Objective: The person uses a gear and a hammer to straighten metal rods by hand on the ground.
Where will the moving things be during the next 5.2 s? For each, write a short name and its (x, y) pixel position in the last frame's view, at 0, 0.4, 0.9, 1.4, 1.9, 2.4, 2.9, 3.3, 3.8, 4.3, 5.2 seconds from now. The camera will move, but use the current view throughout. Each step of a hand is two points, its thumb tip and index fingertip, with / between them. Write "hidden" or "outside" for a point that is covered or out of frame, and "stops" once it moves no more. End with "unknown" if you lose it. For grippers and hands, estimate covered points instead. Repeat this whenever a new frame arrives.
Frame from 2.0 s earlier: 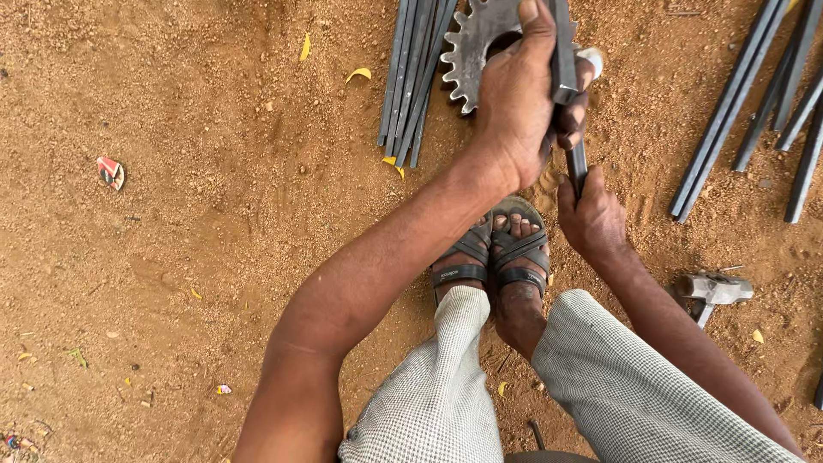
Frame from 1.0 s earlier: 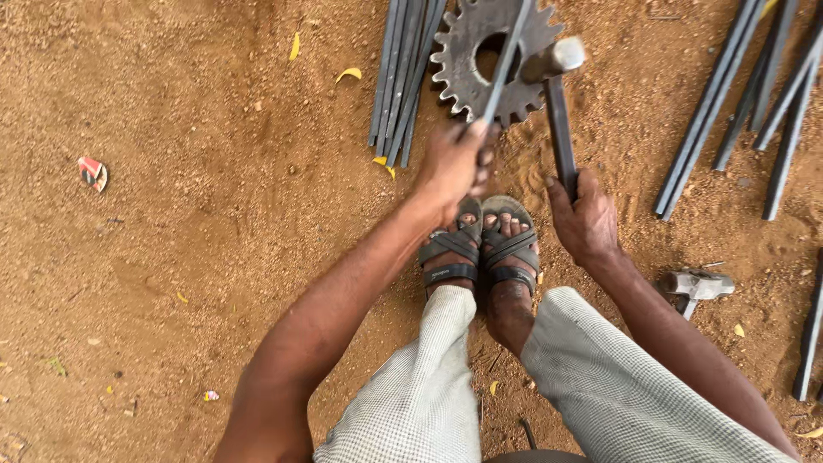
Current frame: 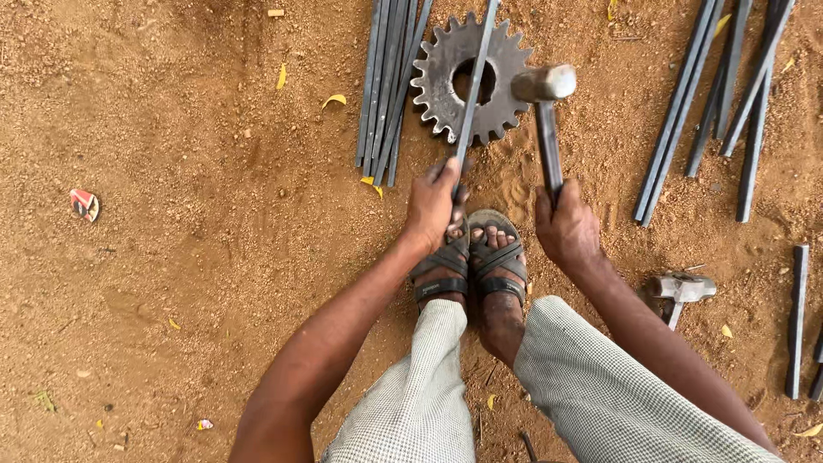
hammer with long dark metal handle: (547, 135) (539, 153) (537, 143) (538, 145) (537, 145) (535, 138) (535, 139) (535, 138) (544, 165) (540, 149) (540, 137)
square gray steel rod: (477, 77) (502, 51) (509, 53) (503, 58) (498, 58) (467, 109) (421, 61) outside (530, 30) (536, 27) (492, 83)
left hand: (453, 165)/(471, 165) (484, 52)/(530, 79) (480, 38)/(540, 63) (483, 41)/(531, 41) (475, 47)/(523, 31) (417, 208)/(411, 207) (371, 26)/(420, 86) outside/(485, 3) (510, 83)/(539, 87) (519, 32)/(565, 45) (483, 129)/(479, 146)
right hand: (544, 189)/(556, 199) (535, 193)/(548, 202) (531, 199)/(546, 202) (528, 205)/(546, 201) (529, 204)/(544, 199) (534, 202)/(548, 199) (538, 199)/(548, 201) (539, 199)/(548, 200) (541, 199)/(551, 195) (541, 203)/(554, 197) (533, 191)/(549, 195)

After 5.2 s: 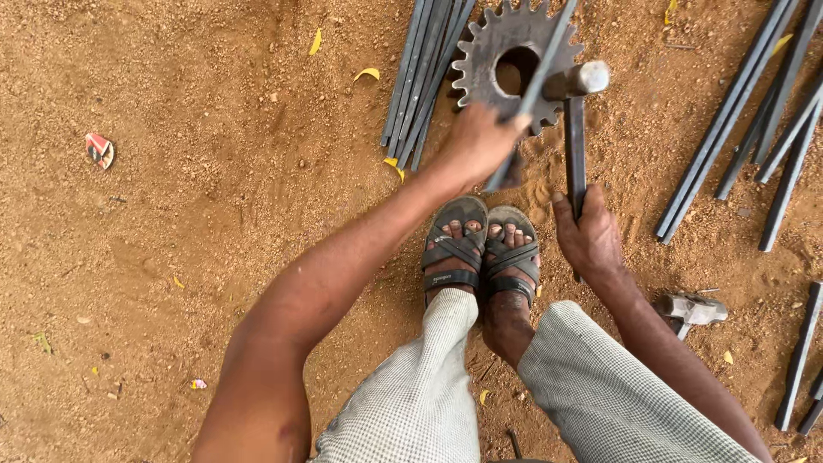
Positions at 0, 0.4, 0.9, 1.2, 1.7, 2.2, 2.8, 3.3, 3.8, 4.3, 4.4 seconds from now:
hammer with long dark metal handle: (575, 141) (631, 107) (601, 119) (573, 138) (570, 153) (572, 155) (573, 143) (754, 132) (596, 133) (571, 149) (573, 156)
square gray steel rod: (538, 80) (517, 86) (522, 79) (518, 78) (567, 58) (577, 74) (522, 91) (513, 94) (516, 83) (551, 76) (562, 64)
left hand: (520, 126)/(513, 143) (464, 180)/(463, 192) (468, 178)/(465, 212) (477, 171)/(487, 189) (544, 20)/(563, 85) (563, 45)/(581, 77) (511, 131)/(514, 147) (477, 169)/(480, 195) (476, 164)/(484, 190) (545, 51)/(552, 105) (539, 21)/(563, 83)
right hand: (559, 196)/(575, 203) (592, 188)/(602, 199) (572, 178)/(581, 187) (567, 195)/(578, 203) (559, 202)/(574, 205) (559, 206)/(571, 208) (557, 200)/(568, 209) (633, 196)/(628, 185) (576, 189)/(586, 197) (558, 200)/(571, 206) (559, 199)/(570, 207)

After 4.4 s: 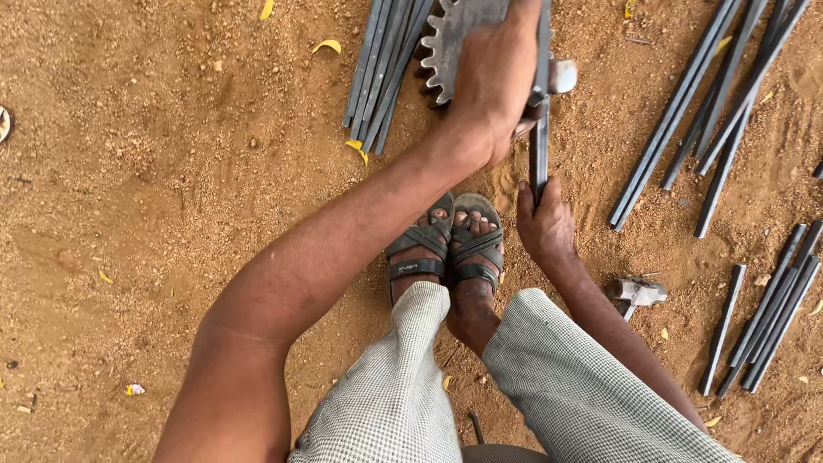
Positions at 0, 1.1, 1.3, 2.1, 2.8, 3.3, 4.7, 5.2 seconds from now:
hammer with long dark metal handle: (540, 144) (540, 136) (538, 134) (541, 152) (549, 121) (539, 97) (546, 133) (546, 124)
square gray steel rod: (543, 45) (509, 59) (495, 62) (560, 65) (480, 80) (481, 80) (549, 72) (486, 80)
left hand: outside/(542, 67) (501, 37)/(534, 52) (482, 60)/(512, 81) (560, 31)/(575, 52) (450, 162)/(445, 166) (441, 157)/(438, 196) (552, 44)/(554, 72) (479, 112)/(475, 128)
right hand: (526, 187)/(536, 195) (526, 188)/(537, 194) (525, 189)/(536, 195) (526, 185)/(537, 192) (534, 184)/(544, 201) (531, 165)/(540, 175) (532, 181)/(542, 187) (532, 182)/(542, 193)

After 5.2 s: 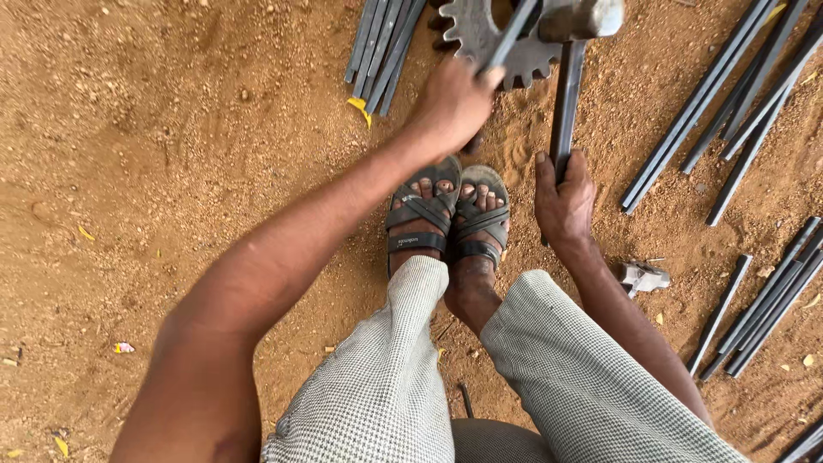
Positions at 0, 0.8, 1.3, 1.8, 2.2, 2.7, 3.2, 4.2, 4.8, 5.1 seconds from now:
hammer with long dark metal handle: (567, 93) (596, 66) (559, 98) (563, 110) (564, 116) (541, 181) (555, 183) (557, 157) (562, 177) (562, 171)
square gray steel rod: (511, 36) (508, 27) (532, 32) (598, 16) outside outside stops
square gray steel rod: (702, 105) (702, 105) (702, 105) (702, 105) (702, 105) (702, 105) (731, 80) (566, 9) outside outside
left hand: (498, 74)/(491, 92) (460, 97)/(456, 141) (542, 45)/(522, 89) outside/(597, 23) outside (438, 127)/(429, 85) (467, 123)/(461, 95) (467, 144)/(465, 160) outside/(631, 38) outside/(665, 29)
right hand: (546, 156)/(555, 169) (557, 142)/(558, 146) (540, 161)/(549, 170) (542, 156)/(551, 164) (545, 172)/(552, 181) (533, 214)/(540, 228) (644, 173)/(666, 181) (557, 196)/(565, 192) (557, 186)/(541, 196) (564, 189)/(545, 196)

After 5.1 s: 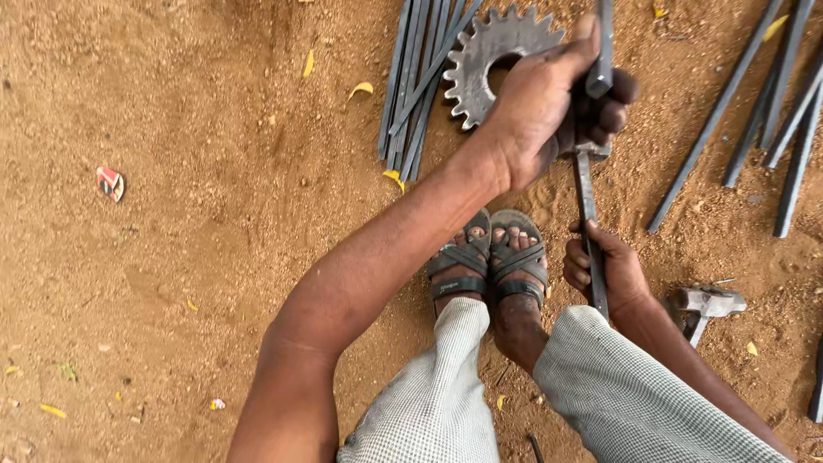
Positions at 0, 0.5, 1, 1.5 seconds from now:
hammer with long dark metal handle: (586, 206) (584, 209) (582, 209) (597, 189)
square gray steel rod: (602, 41) (591, 61) (588, 62) (521, 74)
left hand: (583, 31)/(627, 80) (577, 34)/(631, 43) (572, 33)/(630, 25) (468, 145)/(464, 170)
right hand: (593, 222)/(576, 231) (584, 226)/(570, 235) (584, 228)/(571, 236) (590, 234)/(593, 240)

